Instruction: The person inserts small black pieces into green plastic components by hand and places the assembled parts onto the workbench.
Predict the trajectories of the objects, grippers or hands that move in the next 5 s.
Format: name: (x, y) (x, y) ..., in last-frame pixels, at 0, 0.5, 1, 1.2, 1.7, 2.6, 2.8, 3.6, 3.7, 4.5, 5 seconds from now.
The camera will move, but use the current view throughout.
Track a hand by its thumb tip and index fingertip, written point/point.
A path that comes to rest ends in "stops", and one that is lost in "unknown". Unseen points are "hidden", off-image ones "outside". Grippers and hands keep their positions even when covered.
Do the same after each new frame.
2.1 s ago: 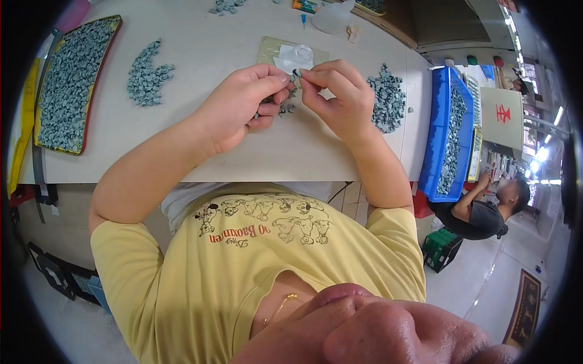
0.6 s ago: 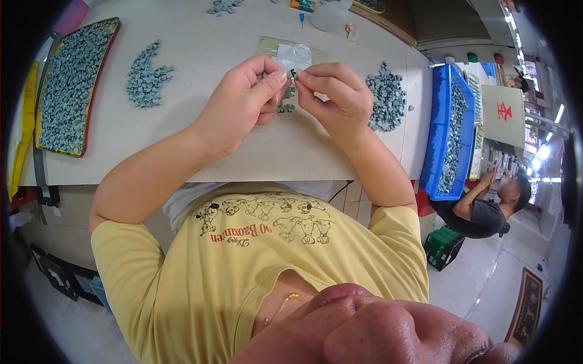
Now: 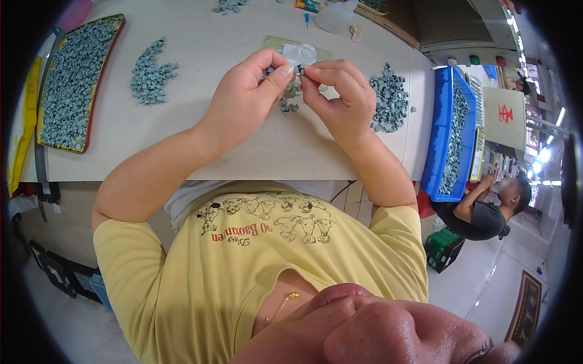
handful of green plastic pieces: (267, 74) hidden hidden hidden hidden hidden hidden hidden hidden hidden (330, 84)
left hand: (288, 71)/(285, 82) (288, 65)/(284, 90) (286, 64)/(276, 90) (284, 64)/(274, 91) (304, 79)/(286, 102) (293, 56)/(275, 81) (288, 59)/(273, 84) (253, 32)/(261, 37) (259, 38)/(268, 44) (327, 63)/(330, 84) (379, 85)/(366, 94)
right hand: (305, 79)/(310, 71) (304, 81)/(306, 64) (309, 78)/(308, 62) (308, 78)/(307, 63) (392, 76)/(390, 69) (366, 77)/(360, 67) (347, 72)/(345, 61) (279, 131)/(268, 123) (268, 146)/(253, 140) (348, 82)/(353, 67) (393, 100)/(400, 78)

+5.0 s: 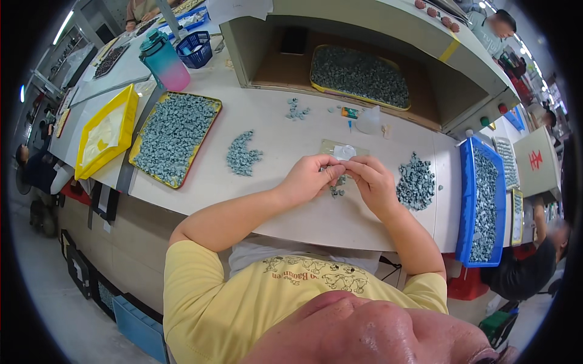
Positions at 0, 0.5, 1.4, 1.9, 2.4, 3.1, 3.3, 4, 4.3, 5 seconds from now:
small green plastic component: hidden (340, 166) (343, 165) (357, 156) (353, 157) (350, 158) (349, 158) (345, 158) (341, 162) (337, 166)
left hand: (342, 167)/(342, 172) (336, 168)/(337, 174) (338, 170)/(341, 171) (334, 159)/(336, 159) (336, 163)/(338, 161) (334, 163)/(336, 161) (333, 163)/(334, 164) (327, 159)/(329, 170) (329, 165)/(331, 173) (331, 166)/(332, 172)
right hand: (351, 172)/(347, 162) (347, 173)/(345, 166) (352, 169)/(349, 163) (365, 165)/(360, 157) (364, 166)/(357, 158) (361, 168)/(353, 159) (360, 168)/(353, 159) (352, 164)/(348, 158) (345, 167)/(344, 162) (343, 170)/(341, 167)

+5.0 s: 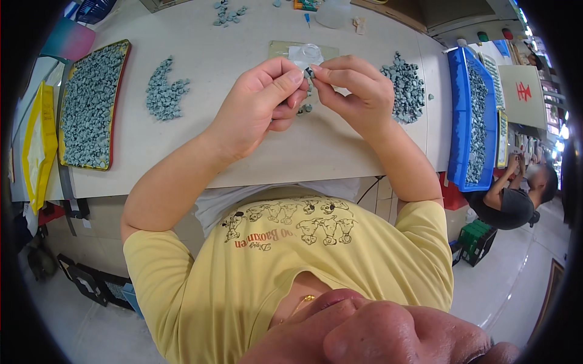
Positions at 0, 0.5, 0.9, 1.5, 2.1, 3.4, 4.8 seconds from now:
small green plastic component: hidden hidden hidden hidden (308, 76) (322, 57) (301, 78)
left hand: (298, 73)/(300, 86) (306, 74)/(305, 96) (300, 87)/(307, 89) (293, 82)/(305, 85) (301, 68)/(308, 81) (296, 76)/(303, 76) (293, 68)/(292, 90)
right hand: (319, 79)/(317, 73) (364, 61)/(357, 50) (391, 74)/(388, 66) (375, 68)/(370, 57) (321, 84)/(319, 73) (334, 70)/(331, 62) (319, 89)/(315, 79)

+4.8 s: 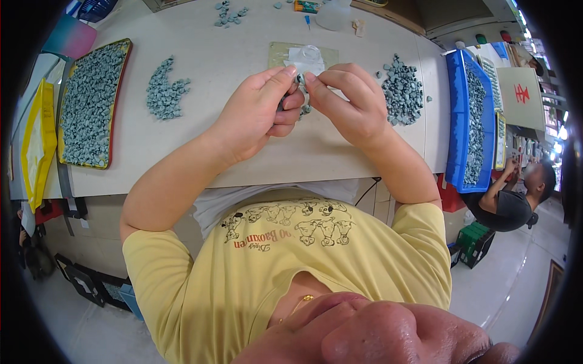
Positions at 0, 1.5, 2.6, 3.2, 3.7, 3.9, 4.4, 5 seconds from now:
small green plastic component: hidden hidden (317, 82) (334, 59) (327, 58) (337, 53) (338, 56) (321, 76)
handful of green plastic pieces: (281, 104) (295, 103) hidden (290, 100) (288, 100) hidden hidden hidden
left hand: (292, 69)/(291, 90) (304, 74)/(313, 88) (313, 83)/(319, 106) (302, 82)/(315, 85) (295, 78)/(302, 80) (296, 75)/(307, 76) (301, 64)/(306, 78) (310, 67)/(306, 93)
right hand: (317, 90)/(314, 80) (365, 76)/(361, 63) (328, 93)/(323, 81) (346, 71)/(345, 63) (343, 75)/(336, 63) (344, 66)/(346, 56) (347, 61)/(342, 67) (331, 84)/(336, 77)

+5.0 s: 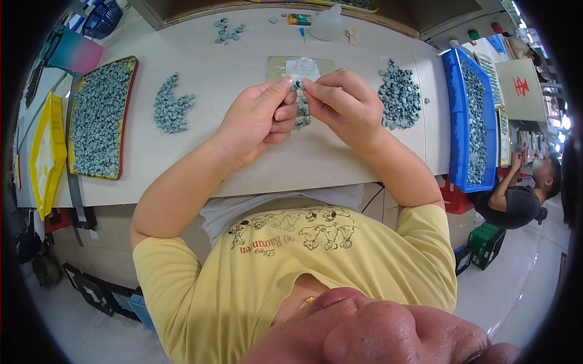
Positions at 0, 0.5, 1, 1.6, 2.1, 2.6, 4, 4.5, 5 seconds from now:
small green plastic component: hidden hidden hidden hidden (296, 89) (292, 90) (311, 71) stops
left hand: (288, 78)/(286, 102) (287, 82)/(292, 104) (293, 90)/(292, 115) (271, 86)/(281, 89) (287, 92)/(297, 102) (285, 89)/(293, 102) (281, 93)/(293, 92) (286, 94)/(291, 93) (290, 88)/(297, 84)
right hand: (309, 92)/(310, 85) (305, 99)/(307, 97) (364, 68)/(361, 58) (360, 72)/(353, 59) (304, 93)/(301, 84) (302, 96)/(297, 85) (324, 84)/(318, 75) (318, 76)/(322, 72) (316, 80)/(320, 78)

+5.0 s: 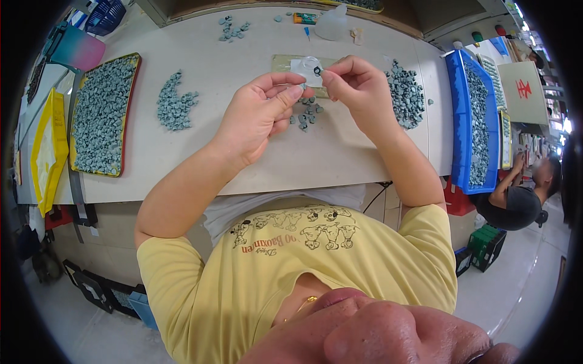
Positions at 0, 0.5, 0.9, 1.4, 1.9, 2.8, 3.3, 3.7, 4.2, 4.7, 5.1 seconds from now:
small green plastic component: (318, 71) (307, 84) (305, 89) (303, 94) (294, 90) hidden hidden hidden hidden hidden hidden
handful of green plastic pieces: hidden (280, 118) hidden hidden hidden hidden (248, 42) (101, 17) (67, 36) hidden hidden
left hand: (297, 86)/(303, 82) (293, 80)/(298, 96) (295, 81)/(292, 102) (296, 84)/(293, 109) (286, 78)/(288, 101) (321, 68)/(324, 71) outside unknown
right hand: (323, 78)/(326, 77) (318, 93)/(322, 88) (316, 95)/(320, 92) (309, 103)/(315, 100) (307, 103)/(308, 97) (447, 112)/(460, 104) (497, 93)/(515, 79) unknown

